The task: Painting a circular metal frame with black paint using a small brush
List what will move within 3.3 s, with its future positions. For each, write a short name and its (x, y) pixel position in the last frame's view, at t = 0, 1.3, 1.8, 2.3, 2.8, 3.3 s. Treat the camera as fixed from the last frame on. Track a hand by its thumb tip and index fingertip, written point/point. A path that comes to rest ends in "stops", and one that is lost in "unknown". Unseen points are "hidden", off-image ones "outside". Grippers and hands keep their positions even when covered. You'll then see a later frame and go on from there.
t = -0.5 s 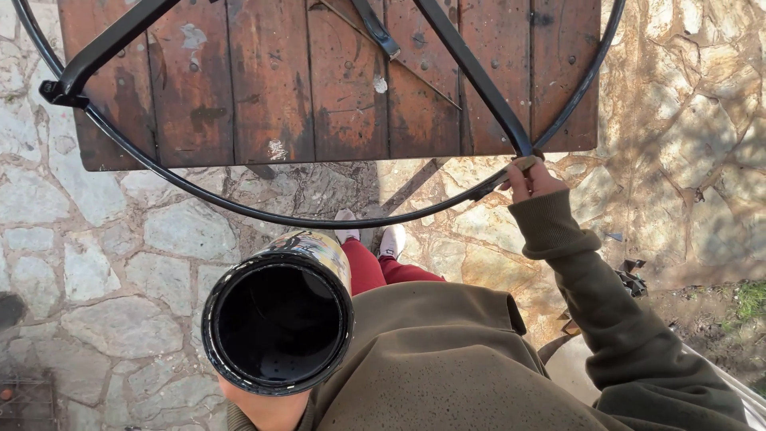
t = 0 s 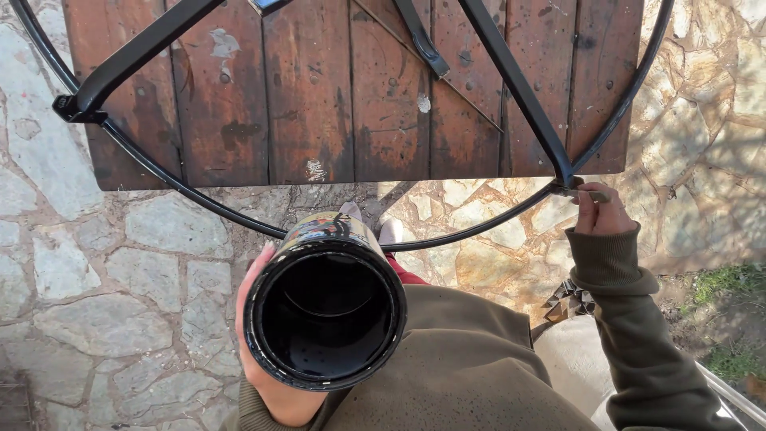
yellow can of black paint: hidden (271, 254) (308, 293) (526, 357) (646, 411) (649, 374)
small paintbrush: (583, 193) (475, 205) (531, 201) (620, 361) (722, 381) (633, 288)
right hand: (585, 193)/(584, 190) (471, 192)/(481, 205) (566, 185)/(548, 186) (633, 371)/(621, 355) (739, 384)/(725, 372) (669, 274)/(661, 282)

